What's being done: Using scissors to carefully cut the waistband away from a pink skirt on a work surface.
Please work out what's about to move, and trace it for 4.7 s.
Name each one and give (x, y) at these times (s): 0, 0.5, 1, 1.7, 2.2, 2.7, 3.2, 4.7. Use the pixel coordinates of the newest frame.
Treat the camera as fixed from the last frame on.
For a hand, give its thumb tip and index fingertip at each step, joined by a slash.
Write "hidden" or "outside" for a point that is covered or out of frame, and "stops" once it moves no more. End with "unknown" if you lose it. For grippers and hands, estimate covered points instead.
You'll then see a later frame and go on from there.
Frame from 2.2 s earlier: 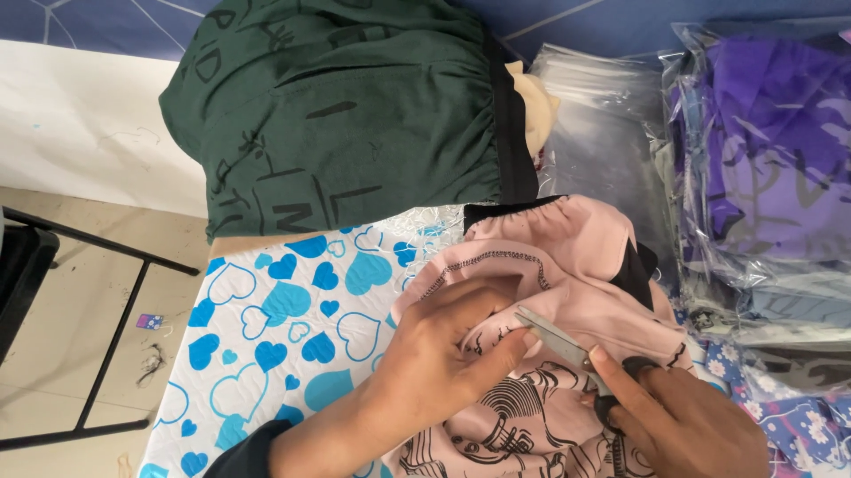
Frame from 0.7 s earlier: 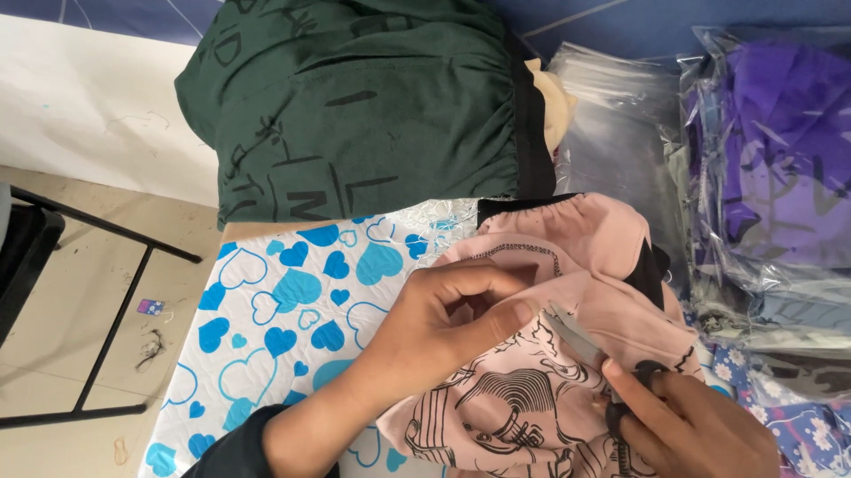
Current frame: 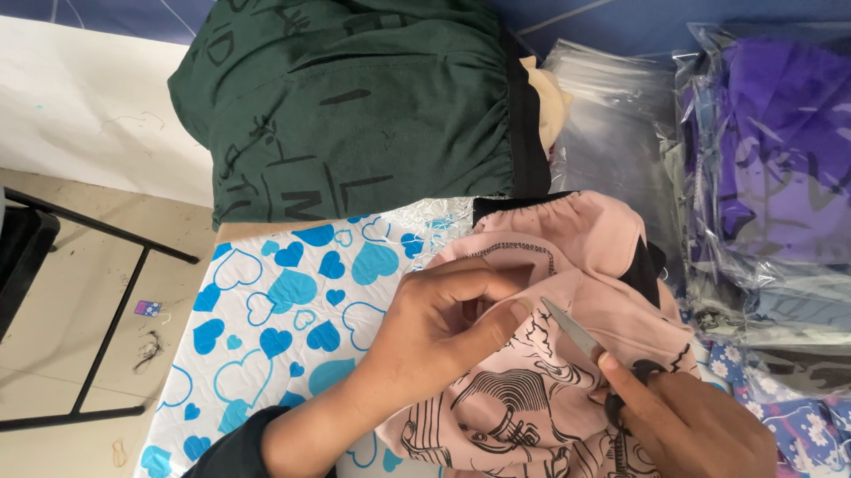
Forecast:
pink printed skirt: (543, 343) (544, 342) (545, 323) (547, 339) stops
black-handled scissors: (602, 358) (607, 353) (648, 350) (640, 347) (602, 354) (604, 352) (601, 352) (597, 386)
left hand: (526, 302)/(533, 312) (529, 312)/(539, 310) (563, 392)/(618, 375) (510, 300)/(537, 295) (522, 301)/(537, 306) (517, 301)/(526, 273) (516, 300)/(526, 272) (522, 306)/(524, 278)
right hand: (647, 385)/(612, 353) (646, 392)/(629, 344) (576, 405)/(600, 349) (623, 407)/(656, 311) (626, 396)/(610, 354) (647, 387)/(614, 354) (621, 397)/(607, 351) (638, 404)/(606, 386)

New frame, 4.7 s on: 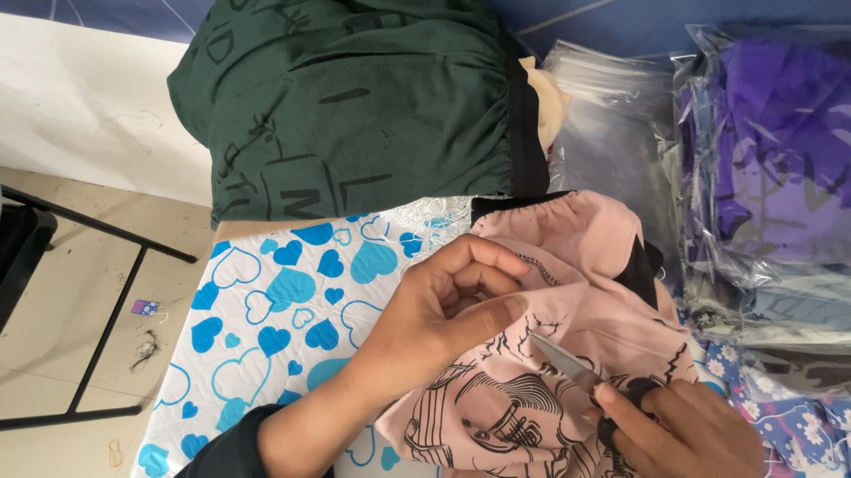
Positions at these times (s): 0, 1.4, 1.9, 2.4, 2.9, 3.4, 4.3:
pink printed skirt: (543, 339) (545, 346) (544, 346) (546, 348) (549, 345) (551, 336) (562, 345)
black-handled scissors: (594, 385) (590, 352) (587, 349) (585, 349) (617, 382) (679, 383) (601, 375)
left hand: (521, 304)/(523, 276) (515, 313)/(535, 255) (521, 321)/(535, 251) (519, 329)/(537, 242) (529, 335)/(554, 260) (569, 386)/(608, 327) (524, 305)/(522, 308)
right hand: (636, 403)/(604, 385) (613, 391)/(598, 352) (611, 397)/(597, 347) (610, 397)/(594, 351) (578, 426)/(599, 357) (588, 410)/(608, 383) (611, 416)/(616, 357)

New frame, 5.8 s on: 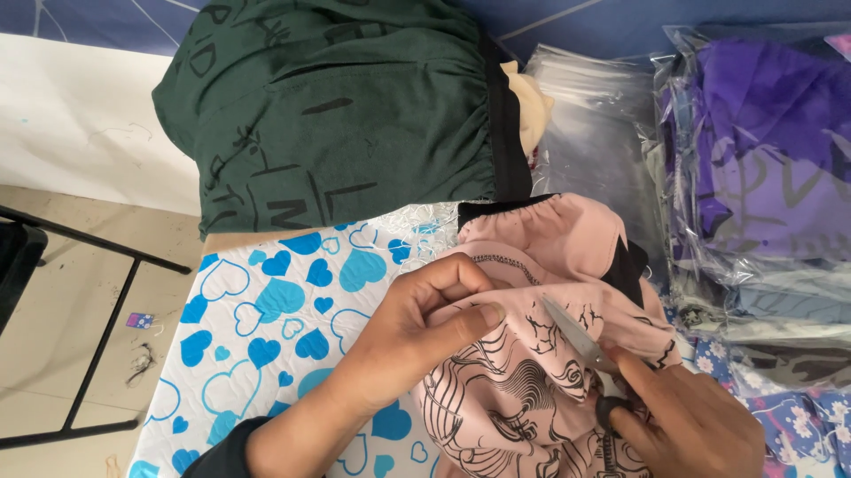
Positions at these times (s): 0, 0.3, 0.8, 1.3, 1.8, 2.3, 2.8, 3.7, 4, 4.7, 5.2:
black-handled scissors: (598, 362) (589, 361) (592, 368) (592, 364) (596, 362) (597, 361) (590, 371) stops
left hand: (498, 309)/(488, 315) (500, 313)/(493, 317) (500, 314)/(493, 315) (503, 321)/(491, 324) (505, 321)/(490, 325) (506, 324)/(491, 324) (515, 335)/(508, 331) (515, 331)/(505, 333) (519, 335)/(514, 336) (524, 340)/(526, 332) (531, 343)/(527, 343)
right hand: (632, 384)/(613, 345) (615, 387)/(614, 351) (610, 401)/(605, 358) (623, 404)/(610, 355) (624, 386)/(615, 358) (627, 388)/(615, 359) (620, 393)/(612, 361) (616, 391)/(609, 362) (616, 391)/(609, 363) (608, 399)/(606, 368) (611, 404)/(606, 370)

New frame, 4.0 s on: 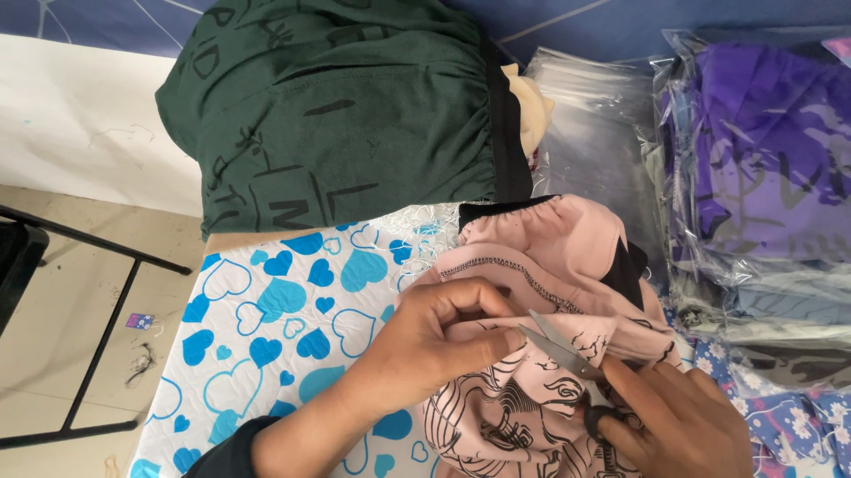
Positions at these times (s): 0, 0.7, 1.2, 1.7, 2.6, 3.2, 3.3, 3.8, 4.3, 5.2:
pink printed skirt: (545, 352) (546, 352) (545, 351) (536, 321) (542, 338) (540, 340) (540, 340) (539, 336) (540, 337) (542, 330)
black-handled scissors: (588, 372) (585, 376) (590, 377) (619, 402) (584, 379) (585, 368) (586, 365) (584, 365) (582, 365) (634, 397)
left hand: (519, 334)/(514, 335) (523, 339)/(526, 332) (530, 342)/(527, 343) (552, 391)/(559, 393) (511, 314)/(528, 316) (515, 317)/(525, 326) (513, 318)/(519, 327) (520, 333)/(524, 335) (519, 339)/(529, 333) (539, 387)/(530, 386)
right hand: (616, 392)/(609, 363) (607, 399)/(606, 368) (610, 404)/(605, 370) (575, 409)/(575, 368) (597, 423)/(599, 356) (622, 390)/(588, 348) (623, 388)/(586, 351) (613, 391)/(597, 356) (607, 398)/(597, 360) (583, 407)/(589, 365)

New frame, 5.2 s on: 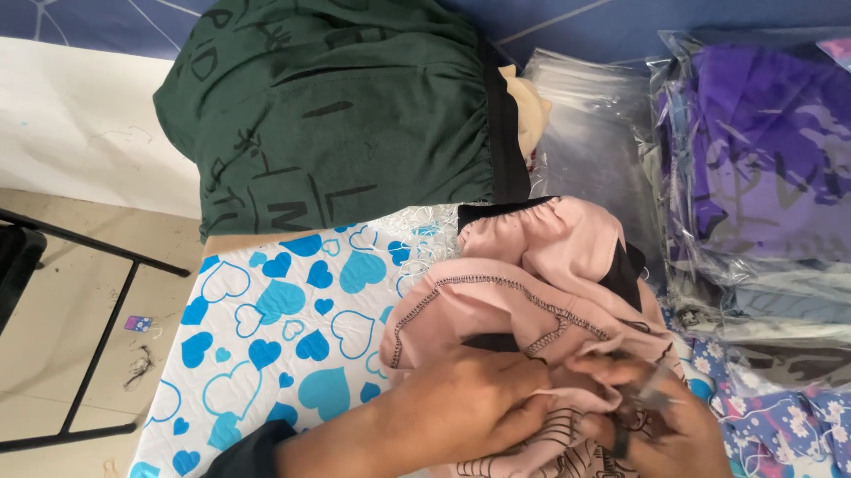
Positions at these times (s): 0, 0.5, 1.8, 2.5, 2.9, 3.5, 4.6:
black-handled scissors: (638, 405) (663, 373) (588, 366) (586, 365) (617, 357) (660, 344) (601, 388)
left hand: (544, 399)/(535, 397) (536, 356)/(522, 340) (525, 330)/(523, 335) (528, 331)/(538, 329) (558, 387)/(562, 392) (483, 290)/(466, 281) (510, 330)/(504, 348)
right hand: (587, 415)/(592, 373) (628, 431)/(625, 389) (603, 404)/(595, 353) (605, 393)/(602, 358) (593, 403)/(614, 327) (619, 381)/(623, 352) (647, 408)/(620, 389)

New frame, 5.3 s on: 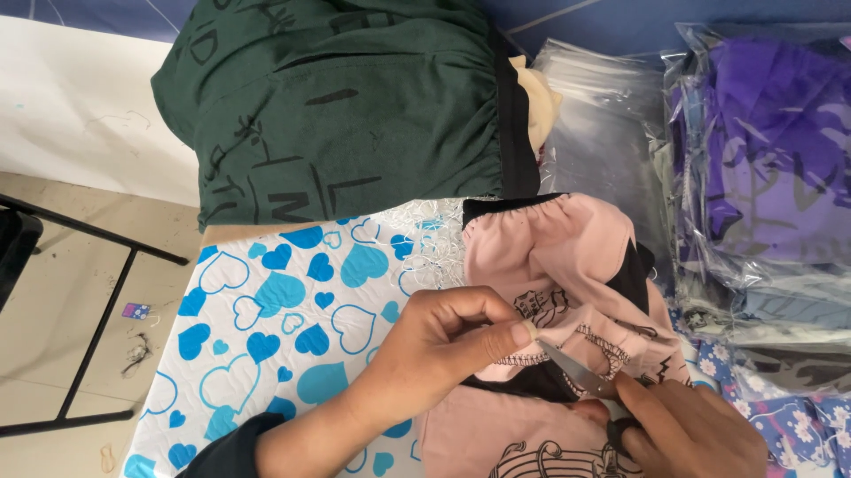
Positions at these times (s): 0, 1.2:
left hand: (528, 332)/(521, 348) (529, 332)/(528, 316)
right hand: (654, 405)/(619, 390) (601, 457)/(602, 358)

